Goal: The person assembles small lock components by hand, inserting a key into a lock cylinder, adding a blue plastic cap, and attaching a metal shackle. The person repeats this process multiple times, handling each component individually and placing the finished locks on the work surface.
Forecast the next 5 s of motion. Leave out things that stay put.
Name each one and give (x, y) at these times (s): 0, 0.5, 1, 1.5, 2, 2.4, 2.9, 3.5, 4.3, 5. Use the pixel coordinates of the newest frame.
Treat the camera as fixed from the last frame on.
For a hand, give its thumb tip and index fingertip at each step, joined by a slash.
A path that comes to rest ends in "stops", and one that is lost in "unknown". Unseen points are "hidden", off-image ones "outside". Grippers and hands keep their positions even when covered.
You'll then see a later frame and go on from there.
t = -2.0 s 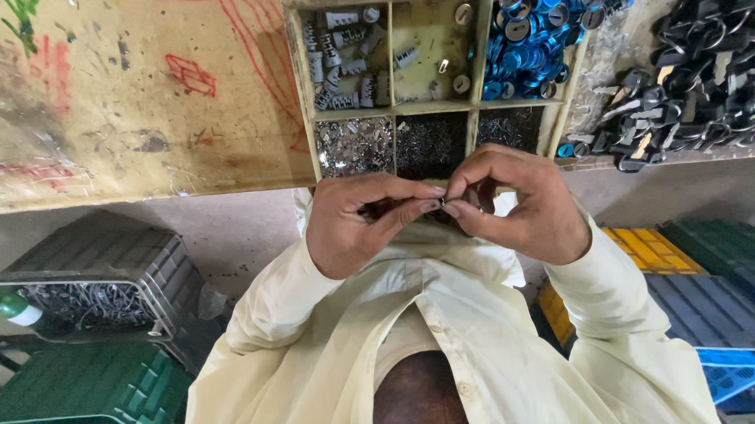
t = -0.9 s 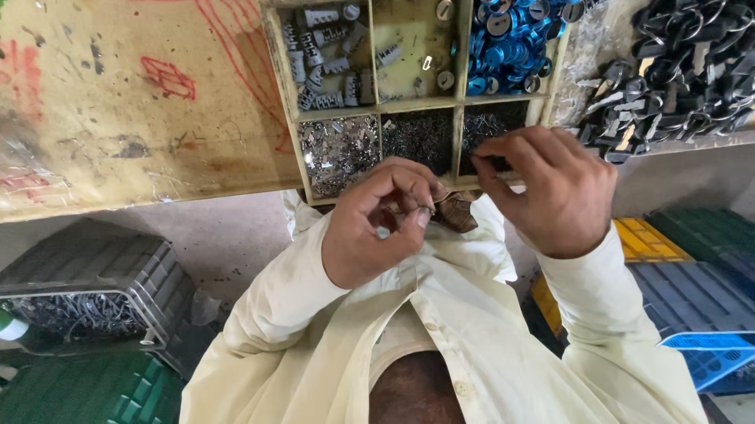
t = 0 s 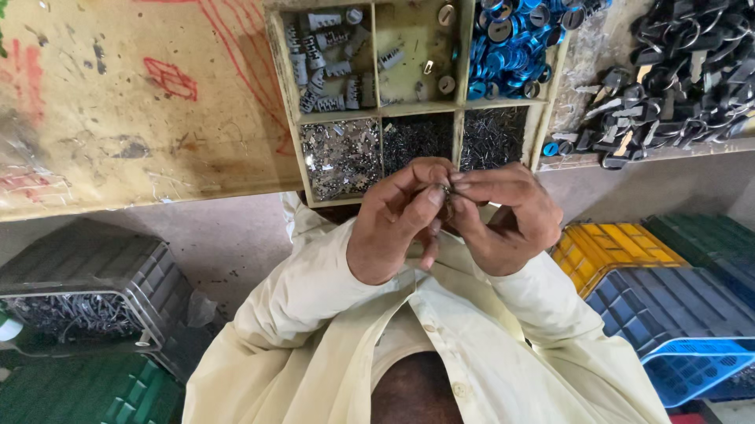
tiny metal shutter plate: (447, 188) (438, 183) (388, 214) (362, 219) (383, 196) (407, 196) (405, 191) (403, 182) (375, 204) (317, 186)
left hand: (431, 195)/(449, 179) (426, 185)/(443, 177) (382, 228)/(382, 212) (359, 230)/(365, 218) (377, 203)/(383, 193) (404, 207)/(400, 193) (393, 197)/(405, 186) (391, 188)/(406, 177) (380, 217)/(377, 201) (317, 197)/(308, 181)
right hand: (460, 187)/(473, 184) (451, 187)/(464, 186) (418, 224)/(398, 216) (385, 231)/(374, 215) (393, 202)/(400, 197) (424, 193)/(438, 179) (419, 194)/(432, 183) (420, 189)/(429, 182) (401, 214)/(392, 207) (342, 57)/(331, 43)

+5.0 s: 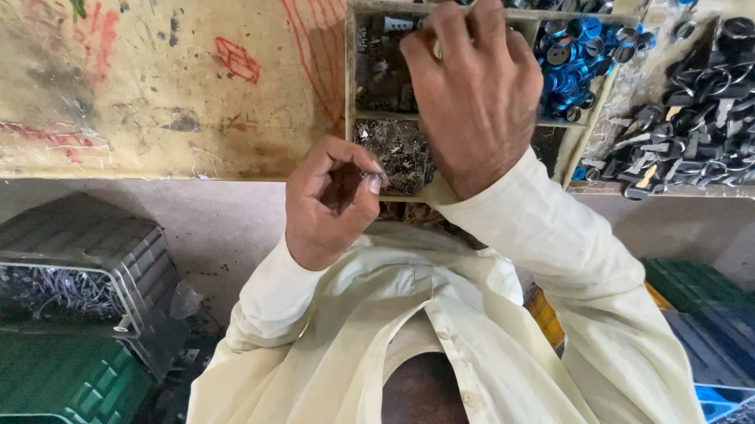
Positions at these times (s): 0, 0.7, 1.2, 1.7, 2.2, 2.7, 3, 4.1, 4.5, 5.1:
gray lock cylinder: hidden (450, 172) (468, 208) (464, 198) (530, 227) (493, 194) (516, 212) (558, 235) (526, 212) (475, 225)
blue lock cap: hidden hidden hidden hidden hidden hidden (500, 213) (526, 246) (514, 223) (472, 228)
black-headed keys on a ring: hidden hidden hidden hidden hidden hidden hidden (665, 147) (639, 174) (495, 218)
tiny metal shutter plate: (373, 175) (421, 188) (453, 205) hidden hidden hidden hidden hidden hidden hidden
left hand: (371, 185)/(366, 169) (408, 195)/(407, 180) (446, 220)/(435, 206) (448, 210)/(430, 191) (490, 256)/(500, 198) (468, 216)/(481, 182) (489, 230)/(507, 202) (514, 261)/(531, 234) (497, 233)/(512, 209) (458, 242)/(464, 217)
right hand: (424, 58)/(420, 43) (458, 186)/(478, 157) (469, 209)/(480, 194) (471, 195)/(476, 190) (476, 244)/(500, 243) (550, 131)/(571, 126) (513, 218)/(523, 202) (651, 145)/(688, 126) (620, 196)/(654, 191) (492, 242)/(496, 239)

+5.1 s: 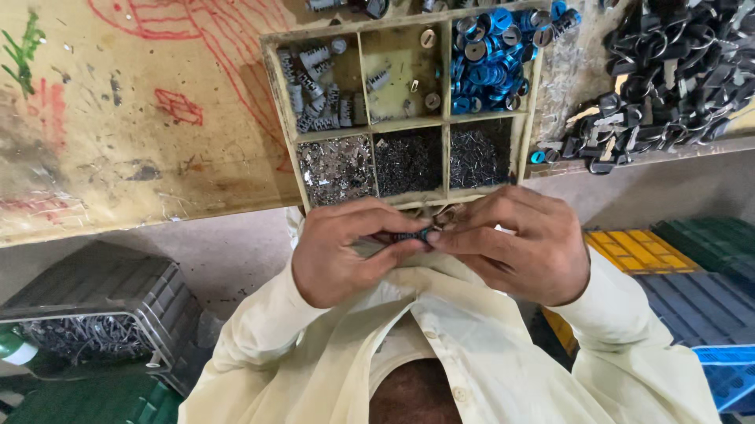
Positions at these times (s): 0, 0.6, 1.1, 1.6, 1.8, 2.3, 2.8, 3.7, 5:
gray lock cylinder: (407, 237) (346, 1) (346, 1) hidden hidden hidden hidden hidden hidden
black-headed keys on a ring: (446, 221) (370, 10) (370, 10) hidden hidden hidden hidden hidden hidden
tiny metal shutter plate: hidden hidden hidden (348, 218) (371, 215) (424, 211) (423, 213) (426, 216) (390, 218)
left hand: (412, 251)/(414, 225) (351, 202)/(343, 190) (351, 197)/(345, 186) (340, 221)/(344, 210) (379, 214)/(385, 198) (410, 214)/(417, 200) (409, 217)/(414, 202) (418, 229)/(416, 217) (383, 235)/(381, 220)
right hand: (445, 246)/(443, 244) (406, 175)/(405, 159) (417, 187)/(414, 178) (422, 193)/(425, 180) (435, 195)/(437, 185) (441, 215)/(439, 206) (436, 216)/(437, 207) (486, 171)/(493, 166) (402, 231)/(404, 227)

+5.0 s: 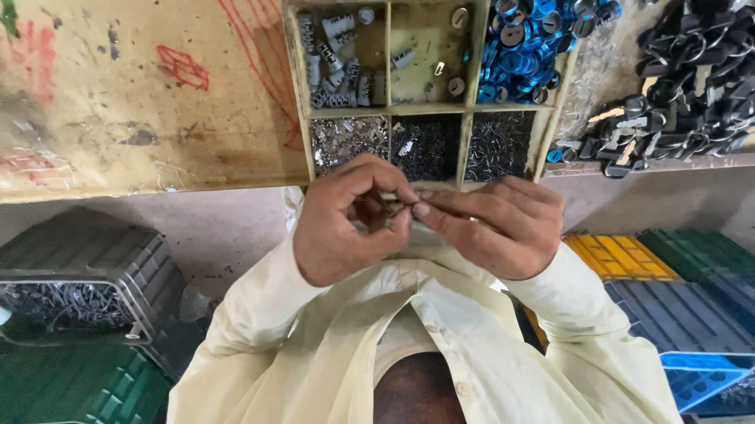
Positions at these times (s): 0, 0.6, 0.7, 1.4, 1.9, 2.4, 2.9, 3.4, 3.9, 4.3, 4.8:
gray lock cylinder: hidden hidden hidden (417, 195) (410, 192) (414, 193) (411, 196) (457, 219) (434, 178) (452, 186) (468, 181)
tiny metal shutter plate: (408, 205) (326, 180) (324, 178) (405, 193) hidden hidden hidden hidden hidden hidden hidden
left hand: (397, 222)/(396, 205) (320, 189)/(312, 176) (319, 186)/(311, 171) (403, 206)/(389, 191) (404, 208)/(381, 189) (406, 201)/(387, 187) (404, 210)/(383, 193) (440, 244)/(446, 204) (430, 208)/(438, 189) (445, 208)/(455, 179) (450, 202)/(461, 163)
right hand: (421, 220)/(426, 215) (352, 88)/(356, 65) (345, 66)/(350, 50) (436, 193)/(430, 173) (438, 193)/(419, 178) (438, 198)/(427, 179) (432, 201)/(426, 188) (445, 235)/(460, 226) (533, 104)/(534, 100) (511, 91)/(540, 78) (492, 194)/(497, 181)

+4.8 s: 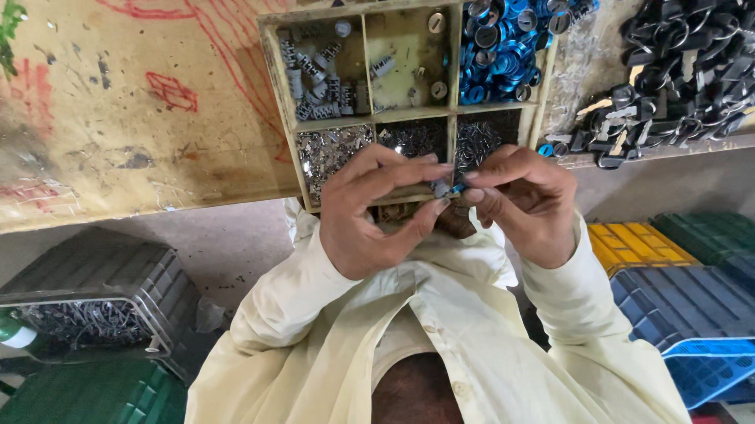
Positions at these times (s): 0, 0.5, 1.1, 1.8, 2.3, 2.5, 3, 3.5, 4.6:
gray lock cylinder: (440, 188) (430, 200) (418, 213) (422, 215) (398, 221) (394, 239) (572, 92) (566, 64) (566, 64)
blue lock cap: (458, 188) (443, 262) (432, 215) (437, 218) (415, 220) (409, 237) (578, 108) (563, 81) (563, 81)
black-headed keys on a ring: hidden hidden (654, 91) (641, 107) (450, 212) (436, 232) (593, 123) (560, 98) (560, 98)
left hand: (431, 208)/(437, 169) (429, 275)/(439, 260) (423, 228)/(431, 201) (427, 231)/(437, 202) (407, 234)/(410, 210) (403, 249)/(409, 233) (363, 210)/(351, 189) (332, 205)/(325, 194) (393, 210)/(396, 192)
right hand: (476, 196)/(479, 183) (453, 252)/(465, 240) (648, 113)/(656, 110) (600, 100)/(618, 80) (465, 228)/(459, 220) (445, 247)/(443, 243) (564, 141)/(577, 130) (402, 171)/(401, 160) (443, 197)/(445, 185)

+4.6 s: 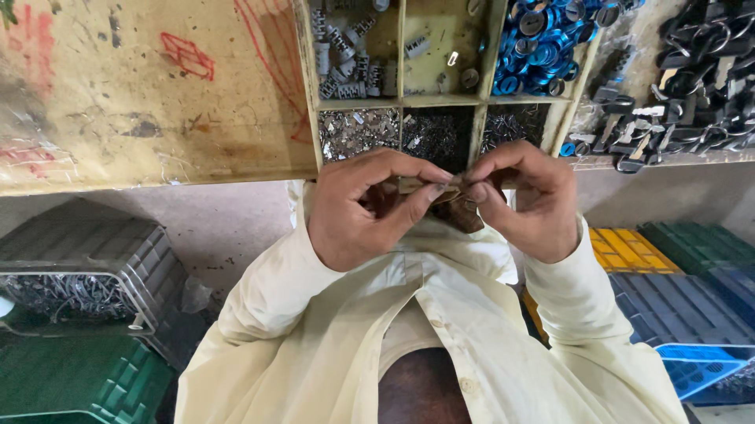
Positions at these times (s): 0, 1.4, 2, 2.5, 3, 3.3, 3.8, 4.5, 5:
gray lock cylinder: hidden hidden hidden hidden hidden hidden hidden (361, 93) (439, 198)
tiny metal shutter plate: (449, 184) (455, 191) (456, 192) (472, 201) (461, 187) (459, 183) (405, 215) (346, 174) (418, 198)
left hand: (427, 196)/(433, 177) (443, 204)/(449, 182) (444, 208)/(445, 186) (459, 217)/(463, 199) (443, 191)/(463, 187) (440, 187)/(465, 184) (392, 229)/(389, 215) (342, 184)/(334, 175) (411, 209)/(396, 196)
right hand: (475, 187)/(478, 175) (464, 200)/(472, 190) (514, 153)/(525, 151) (523, 178)/(537, 170) (467, 192)/(490, 191) (466, 189)/(486, 189) (428, 234)/(419, 225) (371, 121)/(388, 86) (443, 200)/(452, 180)

